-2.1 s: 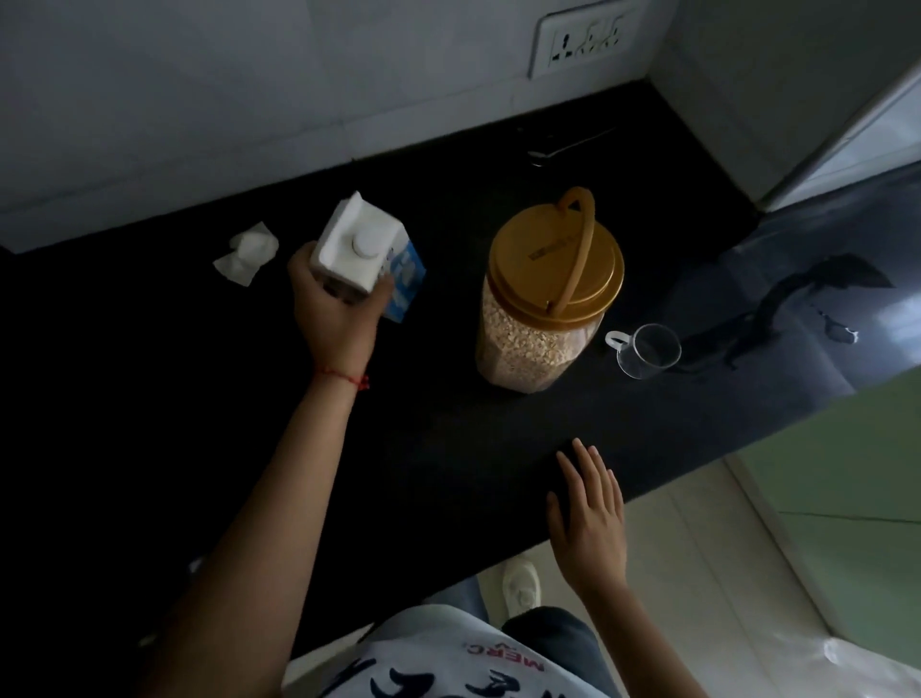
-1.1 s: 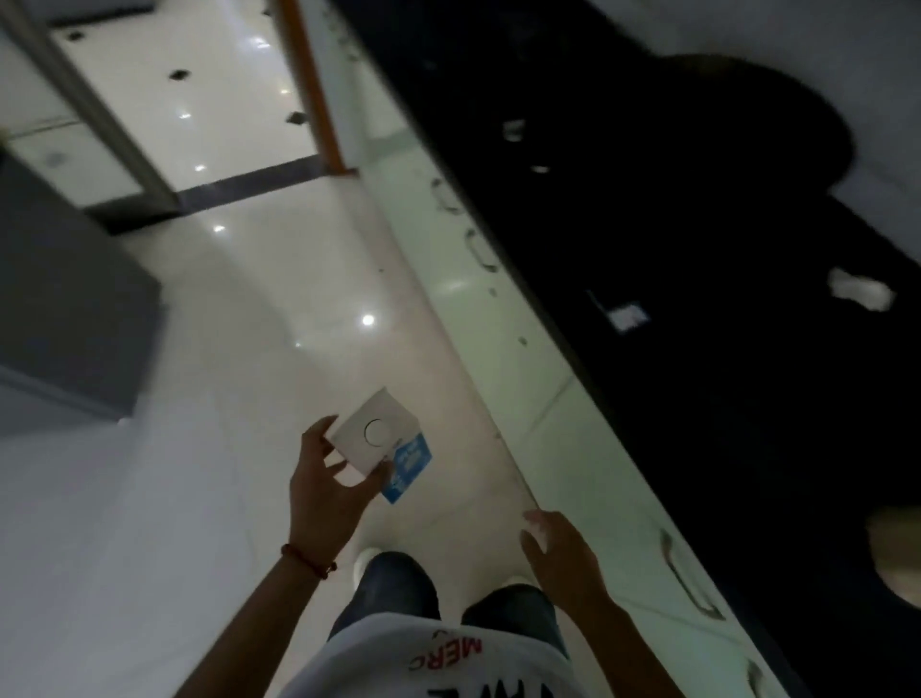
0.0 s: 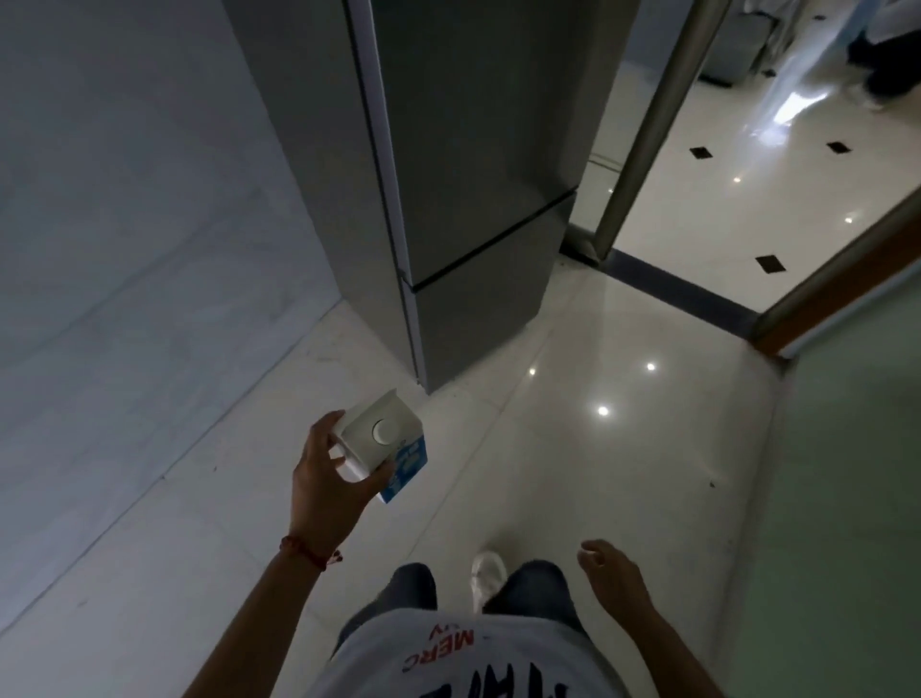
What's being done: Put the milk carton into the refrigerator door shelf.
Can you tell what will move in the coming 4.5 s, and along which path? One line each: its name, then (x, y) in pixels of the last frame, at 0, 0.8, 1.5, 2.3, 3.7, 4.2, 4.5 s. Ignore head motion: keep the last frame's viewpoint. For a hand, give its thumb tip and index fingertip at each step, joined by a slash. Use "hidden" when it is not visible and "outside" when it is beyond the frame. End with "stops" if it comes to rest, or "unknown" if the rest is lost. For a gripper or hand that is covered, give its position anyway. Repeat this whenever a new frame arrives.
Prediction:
white and blue milk carton: (386, 445) (318, 313) (355, 303) (402, 281) hidden (853, 36) (744, 46)
grey upper refrigerator door: (489, 122) (489, 122) (523, 3) (641, 38) hidden outside outside
left hand: (389, 464)/(348, 416) (283, 250)/(251, 215) (321, 222)/(290, 183) (374, 202)/(349, 153) unknown
right hand: (583, 553)/(582, 547) (388, 179)/(425, 149) (358, 54)/(416, 5) (483, 110)/(539, 95) unknown

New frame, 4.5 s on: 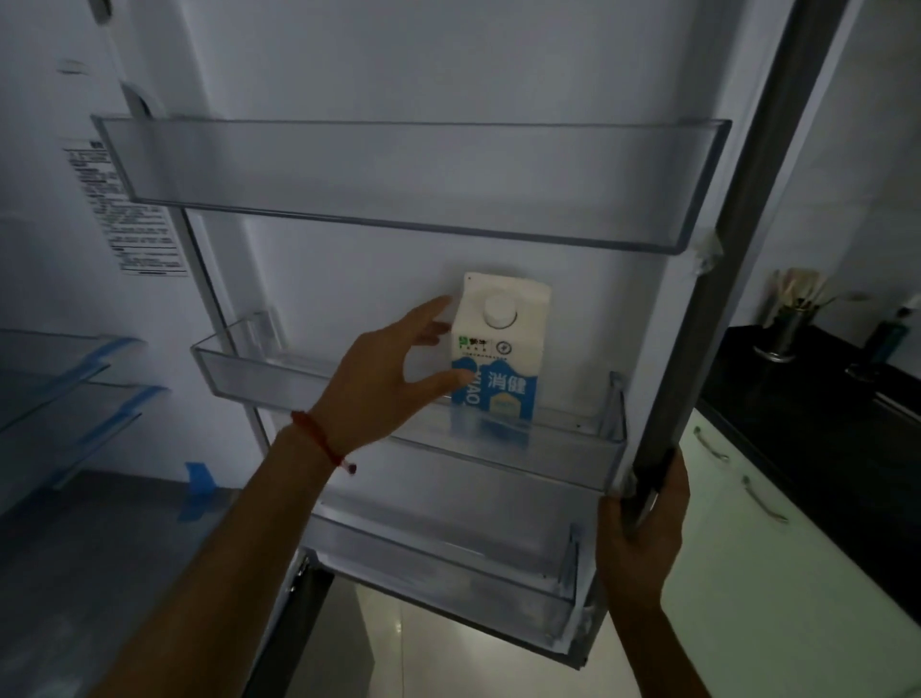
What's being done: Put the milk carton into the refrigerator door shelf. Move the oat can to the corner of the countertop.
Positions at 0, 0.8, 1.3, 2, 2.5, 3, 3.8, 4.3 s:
grey upper refrigerator door: (446, 288) (451, 330) (383, 434) outside outside outside hidden hidden
left hand: (472, 372)/(448, 297) (336, 492)/(330, 438) outside unknown
right hand: (605, 485)/(672, 448) (589, 653)/(648, 591) outside outside outside outside unknown

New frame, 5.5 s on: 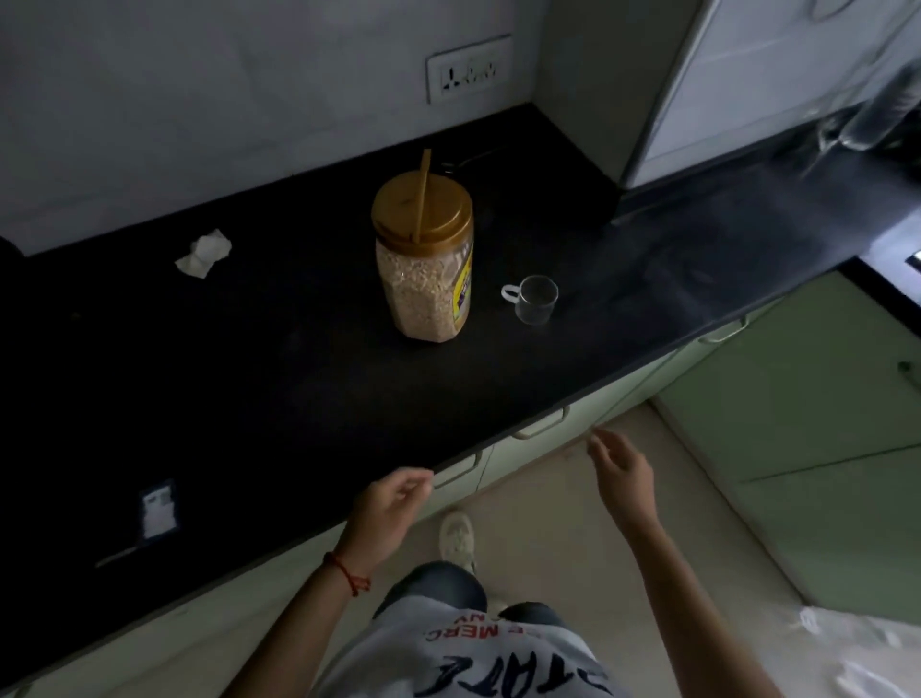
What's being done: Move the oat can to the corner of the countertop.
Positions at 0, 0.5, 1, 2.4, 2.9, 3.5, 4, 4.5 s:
oat jar with gold lid: (424, 262) (424, 262) (425, 248) (287, 519) outside outside hidden hidden
left hand: (427, 484)/(437, 475) (440, 322)/(383, 291) (472, 273)/(384, 264) (273, 560)/(234, 556) outside unknown
right hand: (589, 438)/(586, 428) (515, 225)/(514, 214) (466, 195)/(447, 205) (291, 459)/(249, 421) outside outside unknown

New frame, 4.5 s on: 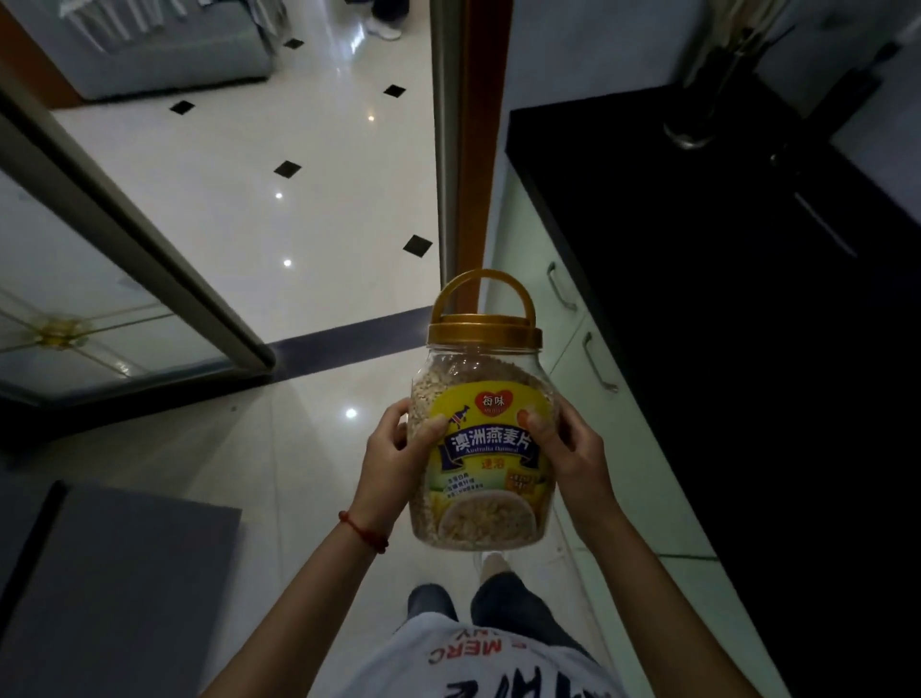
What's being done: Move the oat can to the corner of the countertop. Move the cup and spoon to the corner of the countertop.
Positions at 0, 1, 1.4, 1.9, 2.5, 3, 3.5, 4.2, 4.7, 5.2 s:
oat jar with gold lid: (484, 435) (609, 74) (594, 88) (594, 77) (599, 68) (599, 68) hidden hidden hidden hidden
left hand: (452, 427)/(439, 400) (592, 83)/(568, 81) (580, 118)/(555, 98) (567, 114)/(549, 98) (562, 121)/(552, 124) (658, 229)/(658, 234) (712, 415)/(708, 423) outside/(598, 691) outside outside
right hand: (521, 416)/(522, 388) (632, 100)/(651, 65) (612, 131)/(633, 98) (606, 123)/(632, 90) (622, 131)/(637, 126) (725, 306)/(738, 311) (595, 557)/(603, 567) outside outside outside

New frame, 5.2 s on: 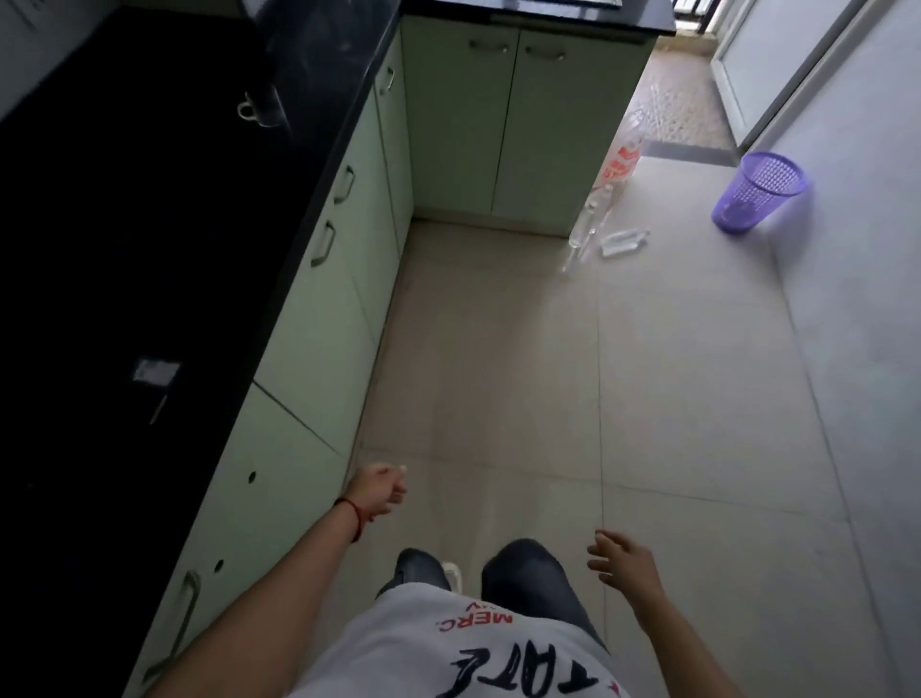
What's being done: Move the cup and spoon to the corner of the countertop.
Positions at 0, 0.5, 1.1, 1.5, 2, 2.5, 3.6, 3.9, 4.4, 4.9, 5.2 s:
small clear glass cup: (265, 108) (265, 108) (265, 108) (265, 108) (264, 106) (238, 115) (205, 131) (194, 112) (214, 154) (364, 264) (460, 340)
long metal spoon: hidden hidden (120, 71) (120, 71) (120, 71) (120, 71) (137, 66) (136, 78) (221, 84) (281, 174) (338, 264)
left hand: (403, 466)/(405, 479) (397, 352)/(401, 356) (361, 181)/(368, 176) (284, 98)/(276, 102) (284, 102)/(246, 100) (259, 106)/(224, 109) (224, 118)/(186, 124) (212, 101)/(172, 104) (230, 136)/(189, 147) (358, 236)/(349, 272) (443, 312)/(457, 354)
right hand: (597, 538)/(593, 536) (570, 321)/(565, 328) (457, 185)/(452, 190) (407, 137)/(402, 143) (387, 90)/(383, 97) (255, 57)/(249, 63) (114, 84)/(105, 89) (123, 61)/(125, 70) (163, 68)/(163, 71) (228, 175)/(233, 180) (299, 283)/(302, 288)

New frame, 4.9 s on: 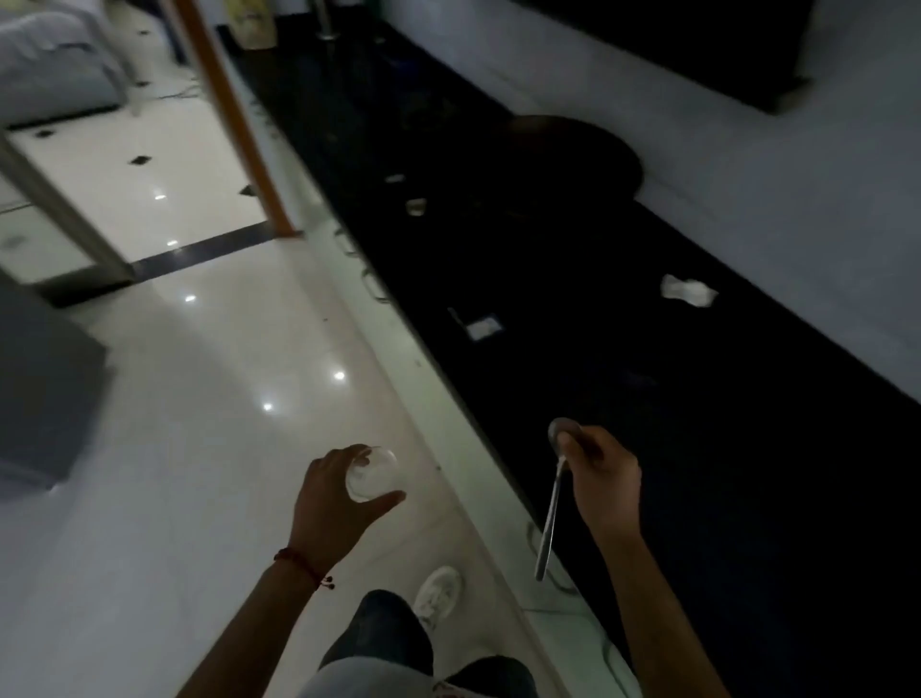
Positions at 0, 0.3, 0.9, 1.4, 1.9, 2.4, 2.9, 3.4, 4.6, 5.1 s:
small clear glass cup: (374, 475) (232, 479) (65, 389) (69, 252) (36, 205) (104, 120) (153, 69) (216, 33) (250, 32) (278, 36)
long metal spoon: (553, 501) (411, 460) (247, 356) (227, 251) (186, 187) (212, 151) (229, 84) (266, 32) outside outside
left hand: (403, 497)/(374, 449) (263, 491)/(225, 457) (92, 391)/(57, 374) (91, 252)/(62, 242) (57, 206)/(36, 200) (114, 121)/(101, 114) (160, 71)/(154, 62) (219, 36)/(224, 28) (252, 34)/(257, 30) (279, 37)/(284, 35)
right hand: (563, 436)/(561, 440) (405, 407)/(404, 409) (239, 316)/(246, 319) (214, 217)/(221, 221) (177, 156)/(177, 156) (206, 121)/(207, 121) (226, 50)/(227, 51) outside outside (319, 50)/(332, 51)

